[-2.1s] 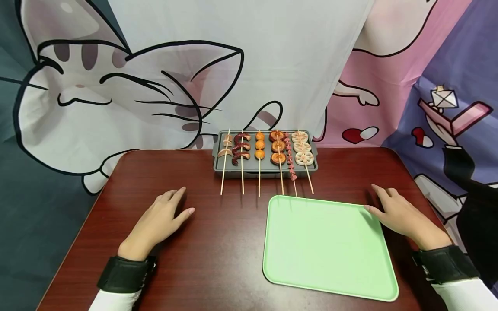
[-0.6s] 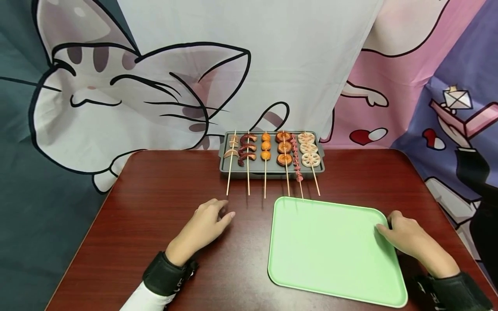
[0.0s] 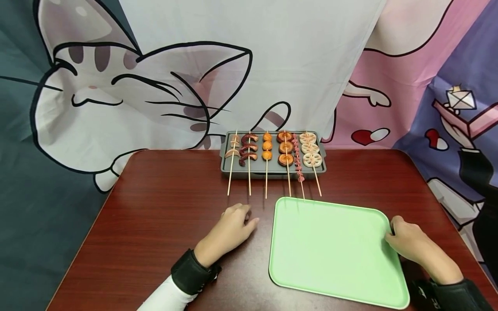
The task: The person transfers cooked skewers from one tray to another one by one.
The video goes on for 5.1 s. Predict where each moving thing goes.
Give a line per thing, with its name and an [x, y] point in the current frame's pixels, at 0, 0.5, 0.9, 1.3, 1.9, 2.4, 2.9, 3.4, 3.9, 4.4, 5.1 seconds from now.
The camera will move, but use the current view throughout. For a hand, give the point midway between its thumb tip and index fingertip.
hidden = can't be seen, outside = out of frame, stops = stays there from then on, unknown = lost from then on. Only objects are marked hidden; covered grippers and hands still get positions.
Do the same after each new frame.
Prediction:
light green plastic tray: [337, 251] [337, 251] [333, 249] [331, 248] [322, 244] [311, 240] [300, 235] [293, 232] [286, 229] [281, 227] [277, 223]
left hand: [249, 214] [264, 218] [271, 222] [267, 223] [258, 219] [249, 217] [241, 216] [234, 215] [227, 209] [223, 208] [219, 203]
right hand: [386, 232] [385, 231] [382, 231] [378, 230] [367, 227] [356, 226] [345, 219] [336, 215] [329, 212] [323, 209] [319, 206]

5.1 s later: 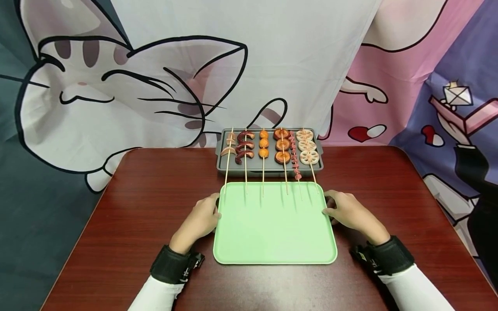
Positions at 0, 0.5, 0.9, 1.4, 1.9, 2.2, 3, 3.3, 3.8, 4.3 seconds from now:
right hand: [317, 204] [316, 204] [317, 203] [318, 196] [314, 185] [311, 182] [306, 181] [305, 181] [306, 183] [308, 187]

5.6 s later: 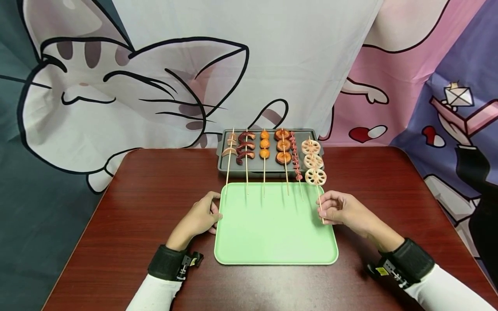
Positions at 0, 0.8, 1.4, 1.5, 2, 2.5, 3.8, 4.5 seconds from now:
lotus root slice skewer: [314, 162] [319, 174] [318, 184] [317, 188] [316, 198] [317, 207] [317, 211] [316, 212]
right hand: [313, 210] [320, 225] [320, 239] [319, 242] [318, 254] [321, 264] [326, 266] [328, 259]

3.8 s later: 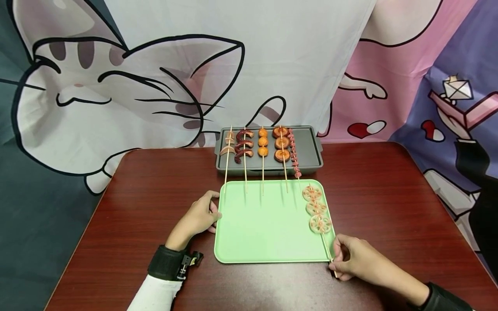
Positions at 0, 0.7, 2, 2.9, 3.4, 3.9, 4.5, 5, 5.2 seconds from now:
right hand: [326, 264] [327, 257] [312, 193] [296, 187] [291, 186] [291, 187] [293, 187] [295, 194] [295, 198]

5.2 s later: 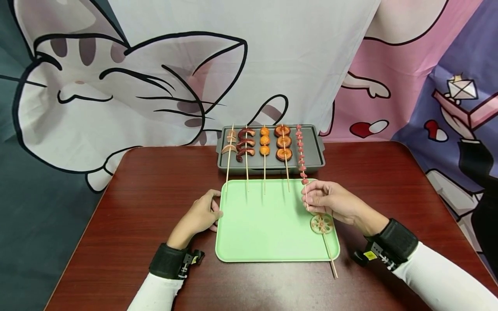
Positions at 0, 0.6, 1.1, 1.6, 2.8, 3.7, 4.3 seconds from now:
skewer of small red meat pieces: [301, 157] [304, 164] [306, 175] [310, 183] [310, 205] [306, 214] [307, 213]
right hand: [297, 197] [300, 211] [303, 224] [307, 233] [312, 257] stops

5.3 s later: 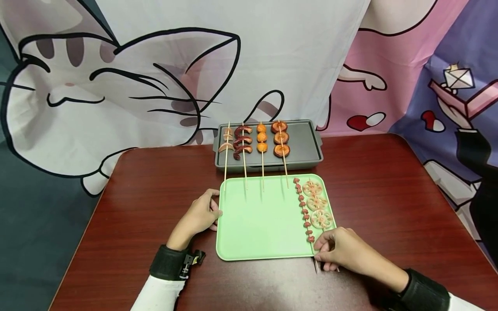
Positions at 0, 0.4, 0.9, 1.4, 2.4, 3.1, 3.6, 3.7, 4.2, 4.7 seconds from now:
right hand: [308, 256] [310, 247] [308, 221] [303, 195] [284, 175] [281, 171] stops

